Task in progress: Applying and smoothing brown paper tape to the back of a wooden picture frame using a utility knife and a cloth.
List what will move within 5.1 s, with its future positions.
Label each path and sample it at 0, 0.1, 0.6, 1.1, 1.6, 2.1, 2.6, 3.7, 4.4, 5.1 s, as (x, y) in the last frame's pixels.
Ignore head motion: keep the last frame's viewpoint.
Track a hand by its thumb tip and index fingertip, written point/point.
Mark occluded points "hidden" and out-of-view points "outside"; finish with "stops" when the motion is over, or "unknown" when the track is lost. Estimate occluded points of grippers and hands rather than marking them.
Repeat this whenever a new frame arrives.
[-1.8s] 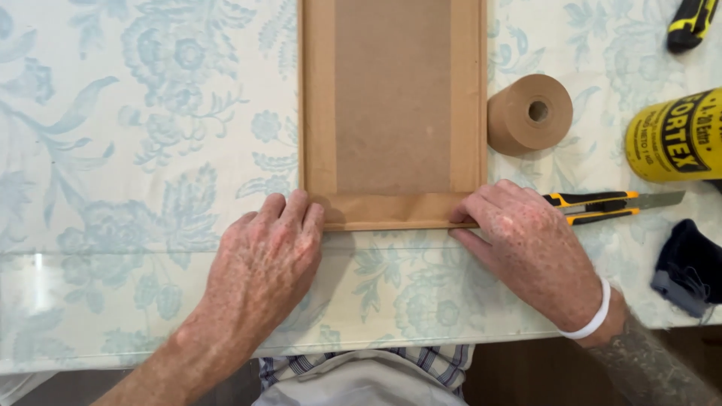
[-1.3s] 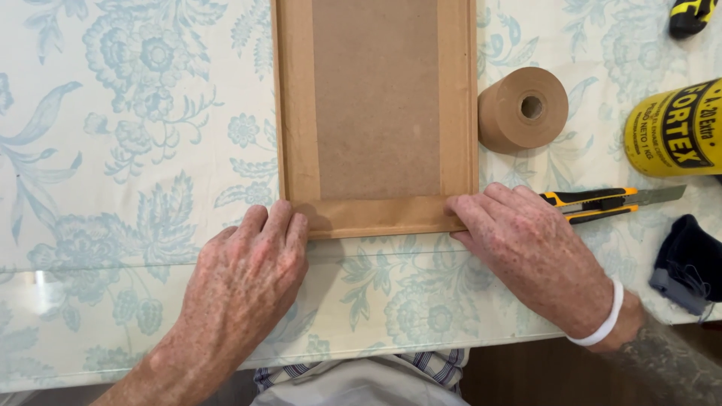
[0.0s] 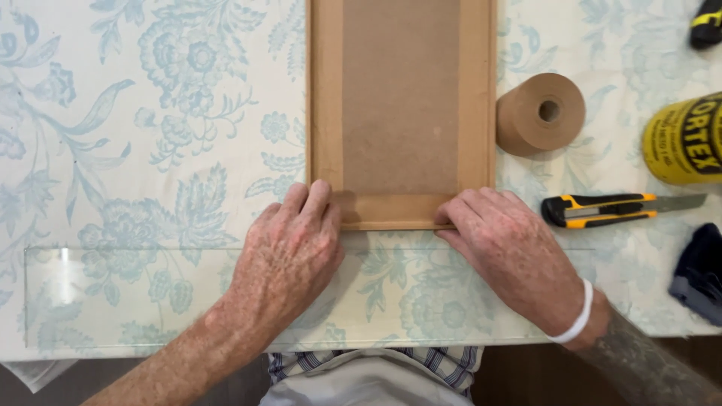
dark navy cloth: (698, 275) (698, 275) (721, 269) (422, 186) (370, 167) (327, 149) (325, 146) (313, 174) (312, 160) (323, 162)
left hand: (324, 233)/(322, 226) (327, 238)/(325, 224) (344, 284)/(332, 248) (396, 300)/(343, 236) (391, 294)/(339, 233) (391, 296)/(341, 235) (389, 298)/(339, 237) (400, 302)/(338, 233) stops
right hand: (436, 233)/(444, 224) (437, 234)/(443, 225) (696, 264)/outside (430, 220)/(391, 219) (379, 208)/(343, 216) (318, 208)/(298, 205) (332, 189)/(302, 191) (313, 230)/(292, 226) (319, 213)/(297, 211) (315, 222)/(293, 219)

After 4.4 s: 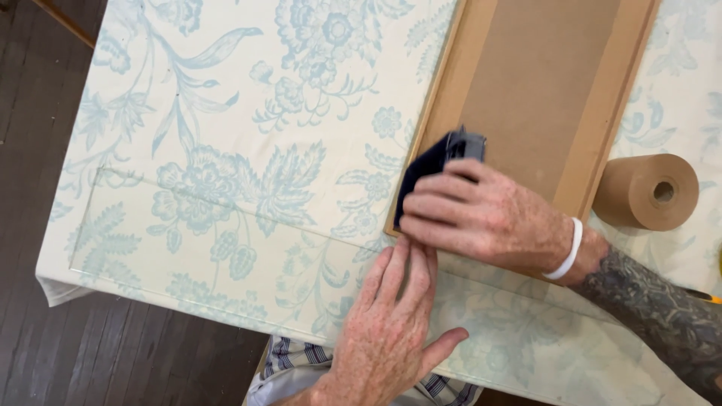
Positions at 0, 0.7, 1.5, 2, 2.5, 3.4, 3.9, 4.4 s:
dark navy cloth: (438, 169) (452, 176) (495, 180) (601, 216) (606, 287) (552, 260) (559, 263) (572, 257)
left hand: (468, 335)/(429, 246) (467, 331)/(430, 245) (458, 319)/(430, 250) (454, 286)/(446, 256) (598, 274)/(639, 260) (553, 240)/(568, 244) (566, 258)/(581, 267) (575, 268)/(591, 272)
right hand: (423, 223)/(404, 215) (421, 232)/(400, 222) (476, 250)/(456, 247) (597, 271)/(568, 261) (623, 303)/(647, 285) (575, 287)/(617, 259) (577, 287)/(616, 260) (571, 290)/(632, 255)

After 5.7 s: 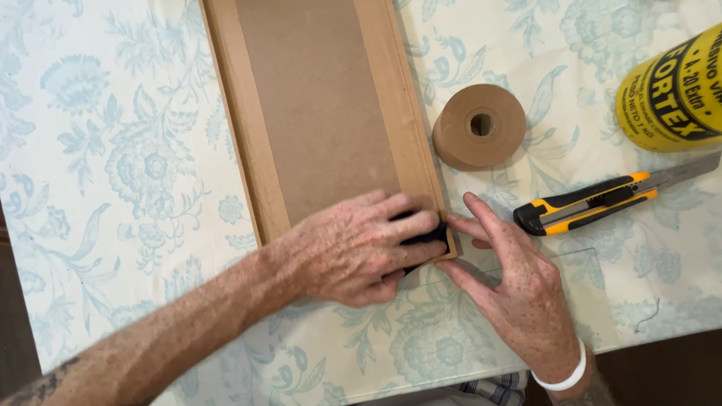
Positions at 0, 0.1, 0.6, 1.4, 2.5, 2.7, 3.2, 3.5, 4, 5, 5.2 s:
dark navy cloth: (420, 238) (417, 243) (420, 248) (446, 229) (440, 230) (441, 232) (397, 228) (388, 377) (537, 277) (295, 278) (300, 283)
left hand: (402, 270)/(443, 249) (411, 266)/(440, 244) (418, 247)/(435, 241) (454, 236)/(442, 235) (448, 236)/(443, 241) (449, 235)/(439, 243) (415, 235)/(410, 219) (406, 374)/(414, 388) (456, 387)/(456, 343) (311, 344)/(285, 319) (312, 344)/(284, 325)
right hand: (444, 263)/(468, 199) (444, 265)/(469, 199) (444, 267)/(479, 194) (448, 264)/(498, 172) (446, 261)/(483, 175) (447, 262)/(479, 177) (451, 290)/(477, 214) (414, 338)/(405, 377) (511, 289)/(500, 252) (327, 284)/(286, 285) (330, 291)/(289, 286)

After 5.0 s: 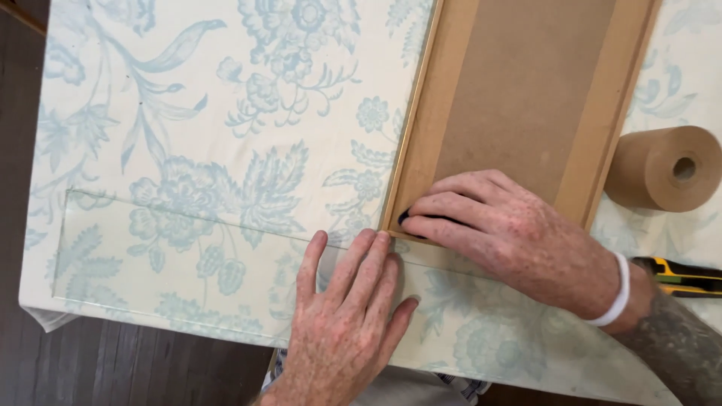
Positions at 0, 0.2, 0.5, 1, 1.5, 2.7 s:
dark navy cloth: (423, 221) (438, 229) (471, 253) (433, 249) (556, 265) (442, 188)
left hand: (416, 295)/(395, 258) (414, 295)/(390, 263) (434, 308)/(384, 267) (447, 324)/(387, 273) (451, 326)/(402, 246) (445, 307)/(398, 243)
right hand: (454, 242)/(414, 224) (468, 253)/(428, 228) (464, 280)/(448, 253) (439, 284)/(425, 254) (571, 284)/(543, 259) (440, 238)/(416, 232)

